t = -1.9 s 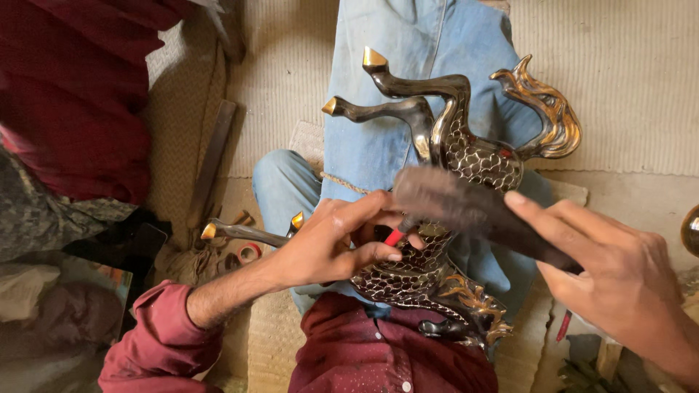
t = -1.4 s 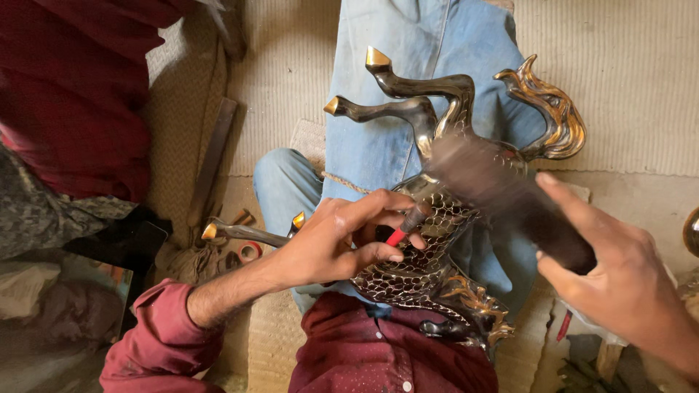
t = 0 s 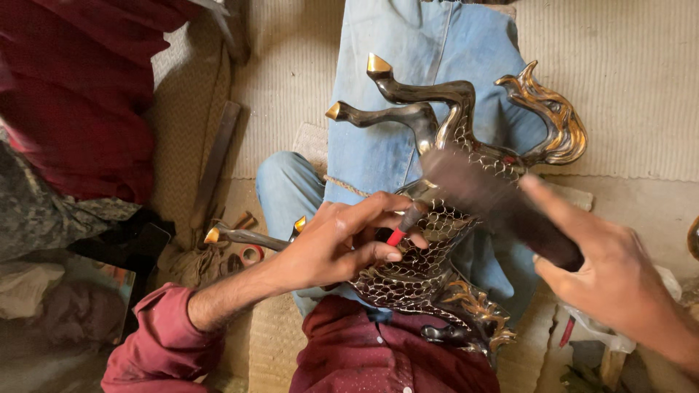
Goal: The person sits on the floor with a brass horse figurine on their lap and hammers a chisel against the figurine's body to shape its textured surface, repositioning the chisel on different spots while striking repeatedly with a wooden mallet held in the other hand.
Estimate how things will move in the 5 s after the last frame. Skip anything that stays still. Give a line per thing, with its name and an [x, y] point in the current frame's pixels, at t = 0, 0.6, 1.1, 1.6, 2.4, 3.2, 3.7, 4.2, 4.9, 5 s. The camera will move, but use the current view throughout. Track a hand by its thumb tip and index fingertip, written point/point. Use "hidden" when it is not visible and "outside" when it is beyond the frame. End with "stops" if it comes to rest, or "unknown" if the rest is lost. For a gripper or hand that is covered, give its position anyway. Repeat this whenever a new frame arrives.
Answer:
dark wooden mallet: [500, 205] [494, 209] [534, 177] [536, 176] [560, 163] [497, 202] [492, 204] [526, 180] [531, 184] [507, 197]
left hand: [400, 255]/[419, 202] [396, 257]/[416, 203] [394, 255]/[416, 205] [397, 250]/[417, 201] [393, 245]/[410, 196] [393, 248]/[409, 203] [393, 249]/[407, 200] [393, 244]/[408, 200] [392, 249]/[404, 203] [388, 243]/[408, 204]
right hand: [536, 260]/[532, 182] [539, 260]/[529, 183] [541, 253]/[539, 171] [543, 253]/[545, 166] [552, 240]/[573, 154] [553, 249]/[530, 175] [559, 256]/[528, 184] [552, 243]/[557, 152] [548, 248]/[553, 158] [555, 252]/[536, 173]

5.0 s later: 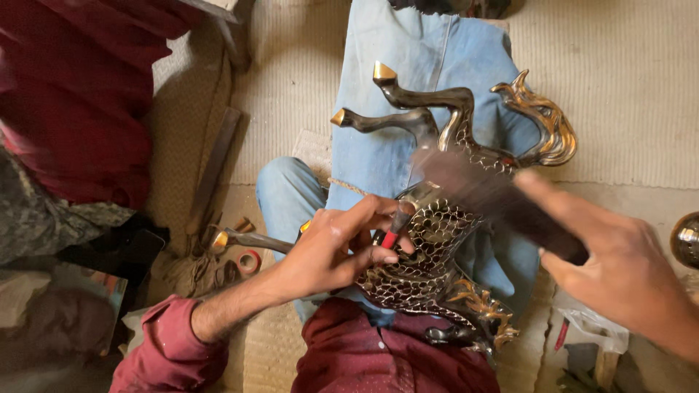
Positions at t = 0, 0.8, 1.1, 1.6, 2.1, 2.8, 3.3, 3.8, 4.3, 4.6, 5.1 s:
dark wooden mallet: [500, 203] [481, 210] [504, 196] [477, 215] [482, 216] [482, 214] [513, 192] [486, 203] [495, 203] [496, 204] [491, 211]
small chisel with red grip: [395, 229] [388, 230] [385, 232] [382, 234] [383, 236] [383, 238] [383, 235] stops
left hand: [386, 247]/[406, 209] [387, 255]/[396, 212] [383, 255]/[396, 212] [381, 256]/[391, 216] [382, 257]/[393, 217] [376, 253]/[395, 221] [383, 257]/[392, 218] [382, 257]/[395, 217] [383, 258]/[398, 215] stops
right hand: [546, 257]/[527, 180] [539, 261]/[515, 182] [536, 258]/[523, 175] [543, 256]/[516, 185] [542, 254]/[517, 187] [535, 256]/[513, 191] [531, 256]/[539, 177] [523, 258]/[517, 190] [520, 258]/[519, 182] [520, 259]/[528, 175] [519, 264]/[517, 188]

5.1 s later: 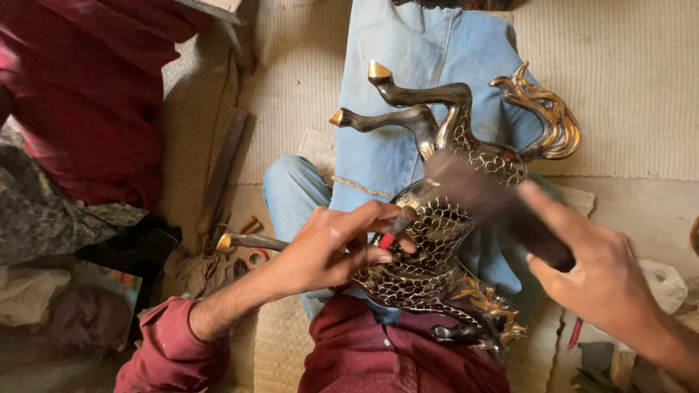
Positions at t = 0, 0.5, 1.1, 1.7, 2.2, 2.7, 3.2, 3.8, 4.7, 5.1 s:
dark wooden mallet: [500, 207] [497, 207] [611, 271] [614, 203] [506, 182] [466, 214] [551, 169] [494, 194] [485, 210] [487, 207]
small chisel with red grip: [394, 231] [394, 230] [375, 224] [377, 227] [386, 229] [387, 229] [390, 230] [390, 232] [391, 238] [379, 236]
left hand: [390, 257]/[406, 212] [389, 257]/[407, 213] [375, 253]/[380, 203] [377, 257]/[385, 205] [382, 257]/[395, 205] [381, 257]/[396, 205] [384, 257]/[403, 206] [384, 259]/[400, 210] [382, 261]/[406, 216] [374, 258]/[392, 216]
right hand: [530, 261]/[527, 183] [522, 259]/[528, 180] [525, 265]/[561, 255] [532, 257]/[578, 226] [510, 257]/[510, 181] [506, 250]/[506, 191] [508, 249]/[522, 188] [511, 248]/[526, 184] [513, 260]/[516, 192] [522, 247]/[534, 190]

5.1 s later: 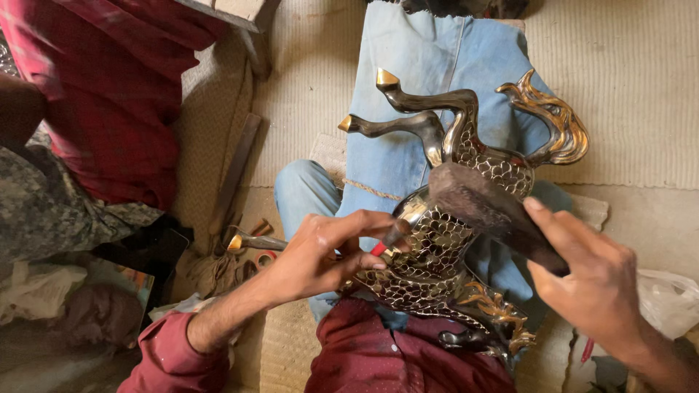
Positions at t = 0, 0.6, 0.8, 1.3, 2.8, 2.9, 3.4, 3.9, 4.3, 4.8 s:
dark wooden mallet: [497, 215] [490, 214] [480, 221] [509, 203] [460, 206] [499, 188] [463, 206] [520, 162] [563, 151] [504, 185]
small chisel with red grip: [388, 240] [390, 237] [392, 237] [393, 239] [373, 232] [374, 232] [380, 232] [384, 231] [386, 233] [386, 239]
left hand: [383, 263]/[402, 220] [385, 263]/[403, 218] [387, 262]/[401, 216] [384, 258]/[404, 218] [370, 256]/[381, 214] [372, 257]/[381, 213] [378, 257]/[386, 213] [378, 256]/[389, 212] [380, 258]/[394, 217] [375, 260]/[394, 220]
right hand: [534, 256]/[546, 198] [520, 265]/[517, 206] [528, 264]/[511, 202] [521, 263]/[519, 192] [507, 246]/[504, 184] [509, 240]/[538, 173] [506, 252]/[489, 175] [508, 239]/[516, 168] [517, 246]/[548, 163] [513, 249]/[513, 175]

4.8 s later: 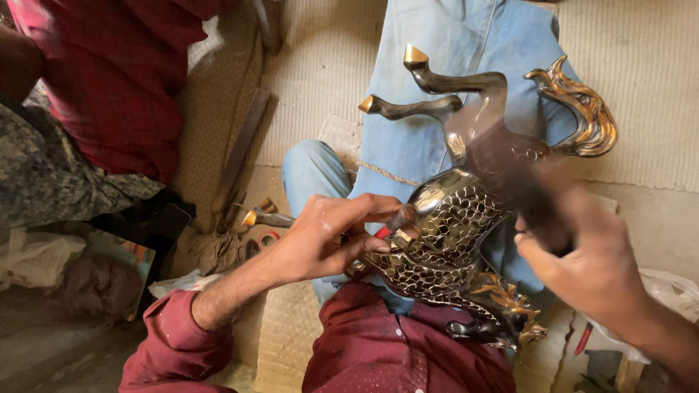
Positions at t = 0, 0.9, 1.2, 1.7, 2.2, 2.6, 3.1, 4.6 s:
dark wooden mallet: [513, 177] [529, 172] [486, 204] [555, 169] [480, 211] [482, 213] [658, 197] [541, 176]
small chisel with red grip: [392, 225] [392, 226] [394, 223] [395, 224] [390, 230] [393, 229] [392, 201] [402, 200]
left hand: [379, 245]/[402, 206] [374, 241]/[401, 208] [381, 241]/[406, 207] [386, 242]/[405, 208] [386, 245]/[406, 208] [389, 244]/[409, 207] [385, 224]/[401, 177] [395, 218]/[413, 181]
right hand: [517, 242]/[524, 168] [524, 242]/[525, 184] [528, 240]/[535, 167] [524, 241]/[544, 173] [533, 246]/[540, 177] [537, 248]/[540, 182] [605, 320]/[642, 205] [565, 243]/[595, 164]

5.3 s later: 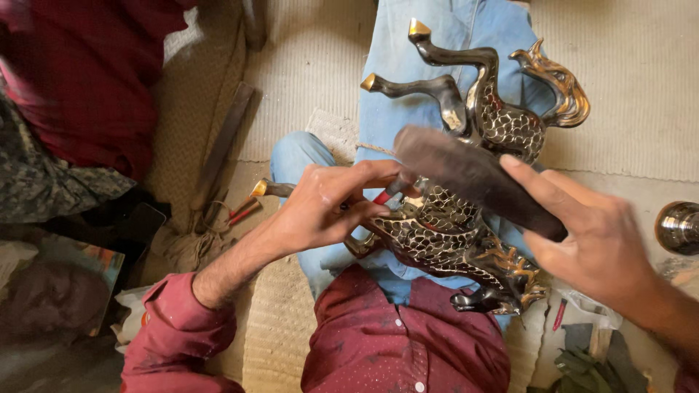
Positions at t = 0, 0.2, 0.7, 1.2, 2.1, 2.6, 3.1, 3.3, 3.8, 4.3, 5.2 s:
dark wooden mallet: [478, 180] [481, 178] [487, 178] [510, 168] [485, 180] [501, 166] [485, 183] [483, 183] [519, 159] [471, 192] [500, 169]
small chisel with red grip: [391, 190] [390, 191] [388, 191] [388, 195] [385, 195] [386, 196] [384, 197] [384, 196] [382, 197] stops
right hand: [532, 231]/[520, 159] [535, 217]/[538, 149] [523, 223]/[521, 153] [523, 223]/[531, 142] [529, 217]/[521, 149] [526, 218]/[529, 142] [531, 218]/[525, 151] [531, 218]/[518, 149] [527, 219]/[526, 149] [531, 218]/[516, 154] [522, 219]/[526, 141]

